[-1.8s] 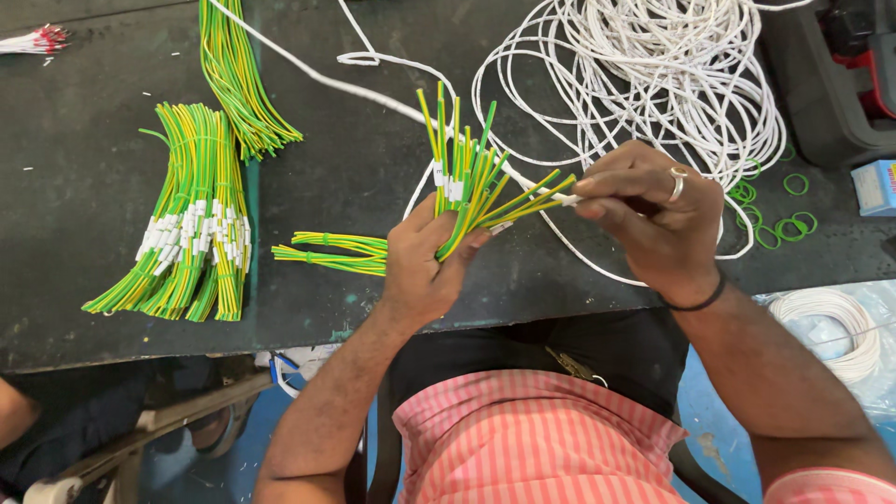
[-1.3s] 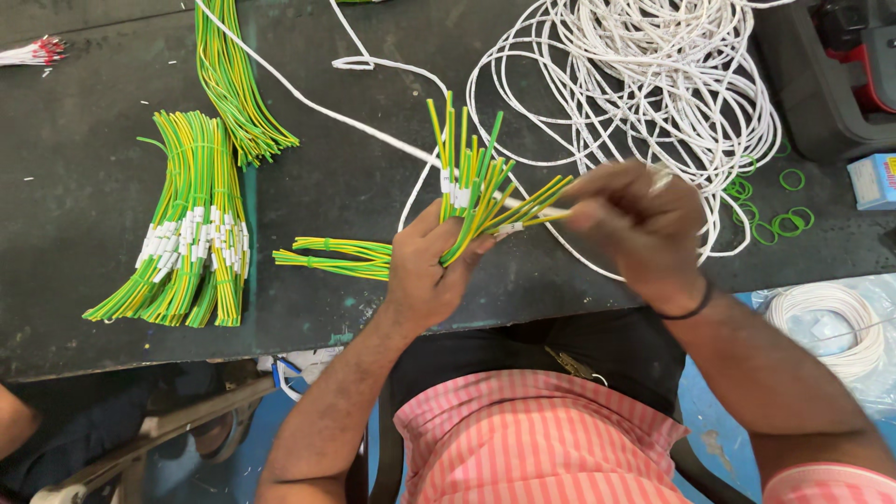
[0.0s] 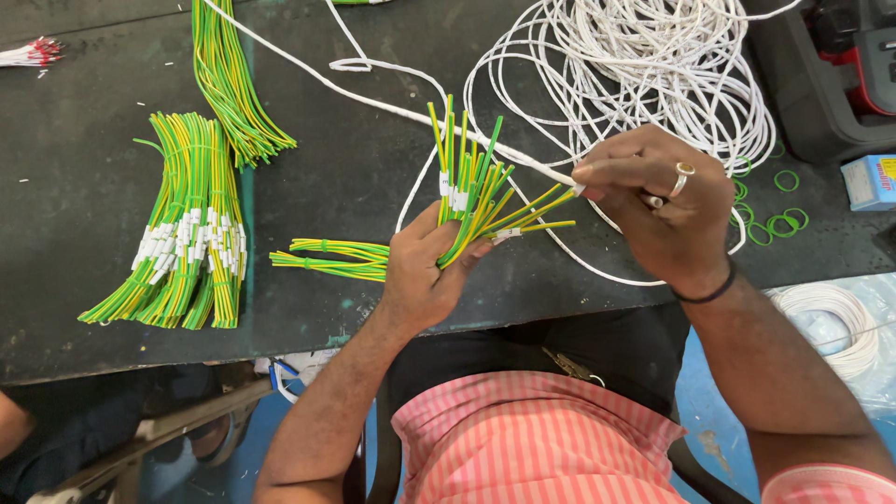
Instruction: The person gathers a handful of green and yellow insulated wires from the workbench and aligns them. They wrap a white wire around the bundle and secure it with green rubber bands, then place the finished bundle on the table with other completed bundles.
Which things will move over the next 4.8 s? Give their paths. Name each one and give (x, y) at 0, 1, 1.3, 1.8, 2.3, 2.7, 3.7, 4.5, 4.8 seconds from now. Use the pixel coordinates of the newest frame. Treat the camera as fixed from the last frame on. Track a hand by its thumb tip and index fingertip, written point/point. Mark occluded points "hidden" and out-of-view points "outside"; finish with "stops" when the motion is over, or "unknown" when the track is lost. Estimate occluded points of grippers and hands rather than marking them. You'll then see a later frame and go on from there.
bundle of green and yellow wires: (448, 238) (455, 241) (455, 239) (453, 240) (456, 241) (457, 241) (472, 239) (486, 250) (481, 245)
long white sleeve tubing strand: (399, 112) (399, 135) (405, 104) (394, 128) (395, 130) (398, 129) (386, 143) (388, 130) (386, 128)
left hand: (484, 244)/(484, 224) (493, 249)/(498, 222) (492, 250)/(494, 225) (494, 253)/(496, 222) (495, 252)/(498, 224) (493, 253)/(499, 225) (503, 257)/(506, 231) (503, 275)/(511, 254) (515, 263)/(527, 227)
right hand: (585, 185)/(584, 173) (579, 222)/(578, 203) (638, 170)/(635, 129) (599, 186)/(605, 176) (593, 195)/(590, 186) (594, 191)/(591, 175) (537, 243)/(532, 225) (541, 210)/(536, 214) (528, 222)/(523, 238)

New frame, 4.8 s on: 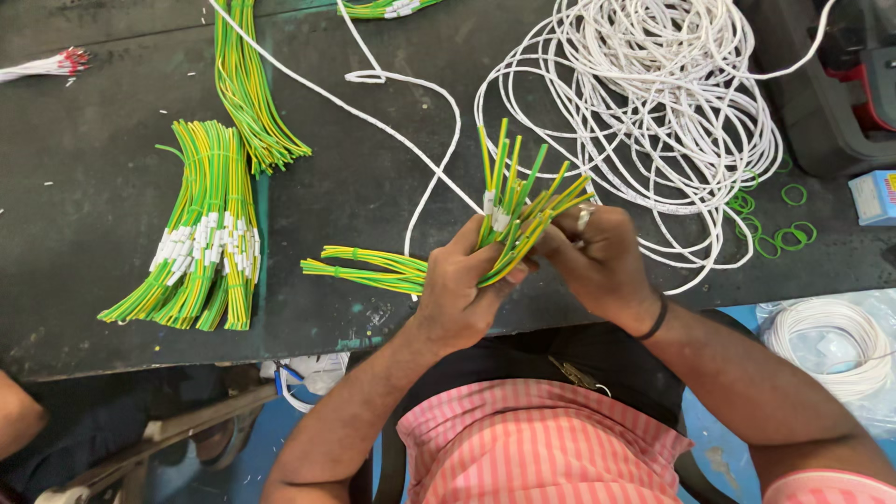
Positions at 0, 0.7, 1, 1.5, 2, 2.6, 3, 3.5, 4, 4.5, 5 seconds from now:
bundle of green and yellow wires: (490, 252) (460, 239) (467, 242) (479, 248) (480, 248) (481, 247) (480, 246) (482, 247) (485, 251) (482, 246) (429, 240)
long white sleeve tubing strand: (399, 137) (400, 134) (392, 165) (401, 138) (405, 140) (412, 118) (414, 141) (418, 123) (415, 130) (430, 113) (440, 119)
left hand: (523, 271)/(535, 235) (486, 244)/(500, 219) (492, 255)/(506, 238) (504, 265)/(519, 252) (508, 269)/(517, 250) (508, 267)/(522, 248) (506, 264)/(518, 243) (508, 267)/(521, 242) (514, 273)/(522, 250) (501, 266)/(516, 244) (448, 261)/(458, 220)
right hand: (537, 231)/(531, 247) (596, 230)/(586, 212) (566, 237)/(569, 225) (567, 217)/(562, 202) (568, 217)/(562, 199) (615, 210)/(606, 200) (586, 215)/(592, 205) (586, 213)/(579, 199) (577, 232)/(578, 221) (620, 211)/(614, 188) (640, 166)/(632, 150)

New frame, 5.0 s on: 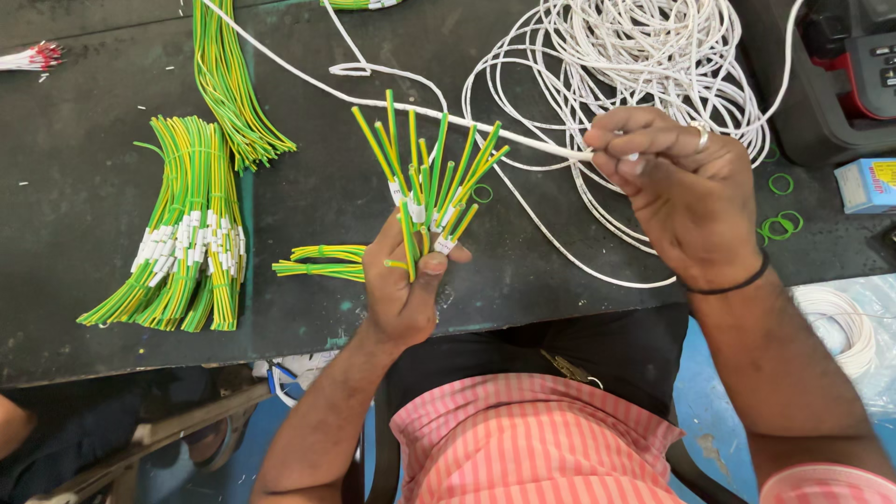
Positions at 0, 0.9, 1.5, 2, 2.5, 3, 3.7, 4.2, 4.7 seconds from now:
bundle of green and yellow wires: (417, 235) (467, 241) (477, 249) (480, 250) (485, 250) (486, 247) (489, 254) stops
long white sleeve tubing strand: (427, 112) (418, 118) (413, 134) (413, 136) (413, 134) (413, 131) (404, 146) stops
left hand: (437, 257)/(447, 214) (481, 263)/(499, 236) (496, 273)/(508, 261) (506, 273)/(512, 262) (507, 280)/(518, 264) (509, 274)/(513, 255) (518, 282)/(513, 276) (523, 288)/(523, 271) (518, 283)/(514, 275)
right hand: (629, 158)/(621, 141) (629, 209)/(634, 200) (586, 211)/(583, 196) (572, 223)/(570, 208) (552, 253)/(547, 239) (614, 181)/(604, 138) (585, 205)/(583, 191) (584, 239)/(571, 224) (632, 188)/(621, 144)

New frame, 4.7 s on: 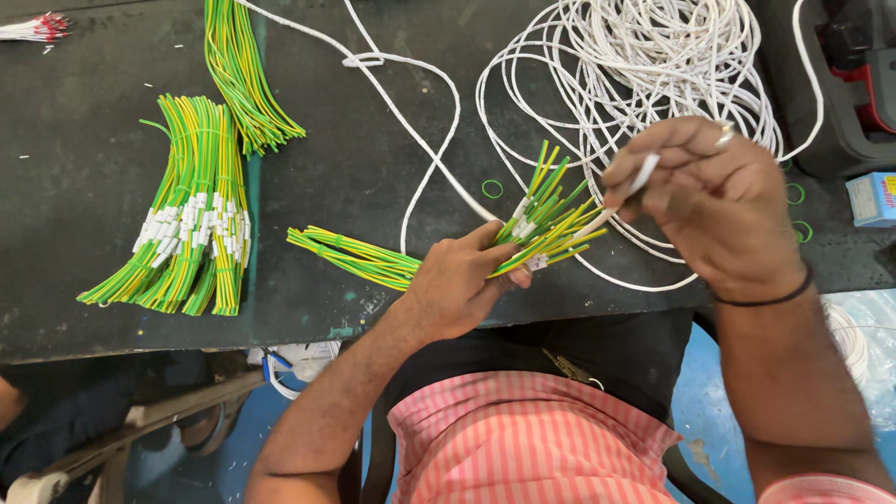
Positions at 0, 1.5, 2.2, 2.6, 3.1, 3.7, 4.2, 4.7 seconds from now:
long white sleeve tubing strand: (417, 137) (394, 155) (403, 151) stops
left hand: (523, 281)/(520, 273) (518, 282)/(519, 276) (522, 284)/(519, 279) (527, 285)/(525, 259) (524, 270)/(523, 247) (527, 273)/(521, 255) (529, 275)/(522, 258) (530, 278)/(516, 267)
right hand: (646, 190)/(638, 146) (592, 209)/(588, 198) (595, 225)/(590, 214) (555, 266)/(548, 252) (651, 186)/(641, 175) (585, 217)/(588, 206) (589, 222)/(578, 215) (580, 235)/(561, 227)

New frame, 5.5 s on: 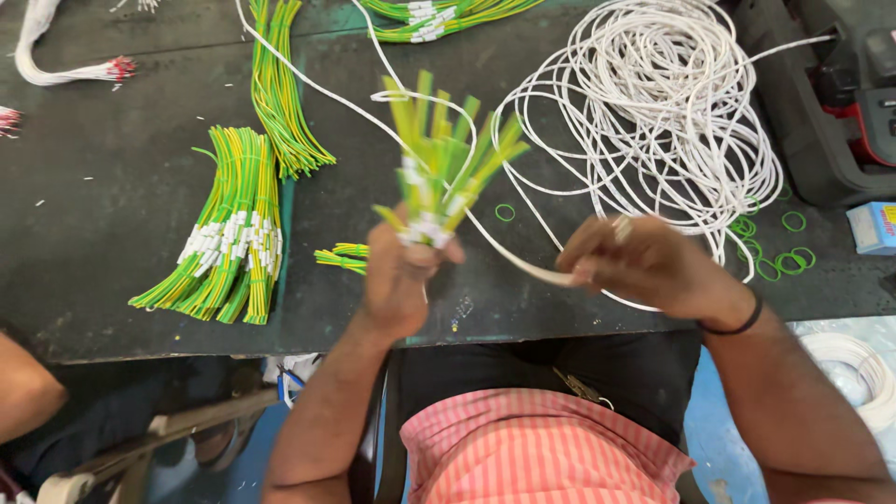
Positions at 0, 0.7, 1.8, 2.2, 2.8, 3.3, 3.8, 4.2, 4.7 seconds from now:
bundle of green and yellow wires: (424, 217) (466, 187) (467, 201) (474, 208) (445, 202) (446, 209) (436, 216) (432, 217) (435, 209)
long white sleeve tubing strand: (476, 224) (295, 89) stops
left hand: (415, 250)/(453, 236) (441, 207)/(521, 210) (455, 173)/(457, 148) (503, 266)/(475, 197) (417, 113)/(466, 71) (471, 211)/(479, 167) (447, 156)/(442, 127) (388, 179)/(428, 86) (423, 123)/(419, 78)
right hand: (580, 268)/(568, 266) (455, 280)/(449, 262) (448, 255)/(454, 260) (461, 256)/(457, 256) (426, 267)/(433, 271) (437, 269)/(441, 271) (424, 278)/(433, 272) (423, 290)/(431, 282) (427, 277)/(437, 273)

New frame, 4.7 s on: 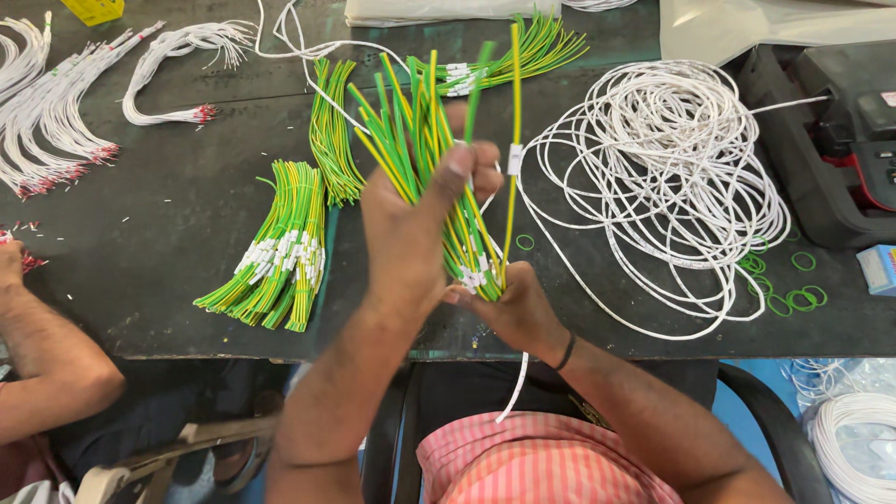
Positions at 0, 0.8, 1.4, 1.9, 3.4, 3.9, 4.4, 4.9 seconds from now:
bundle of green and yellow wires: (462, 231) (453, 253) (466, 221) (467, 217) (522, 171) (503, 189) (504, 184) (515, 187)
left hand: (457, 154)/(455, 120) (490, 255)/(480, 217) (489, 190)/(495, 177) (496, 195)/(514, 172) (510, 300)/(507, 272) (518, 227)/(506, 187) (512, 229)/(509, 222) (510, 240)/(519, 221)
right hand: (451, 296)/(460, 293) (458, 301)/(460, 288) (456, 293)/(463, 296) (457, 326)/(456, 285) (513, 50)/(492, 72) (472, 127)/(456, 111) (468, 132)/(445, 142) (467, 132)/(459, 136)

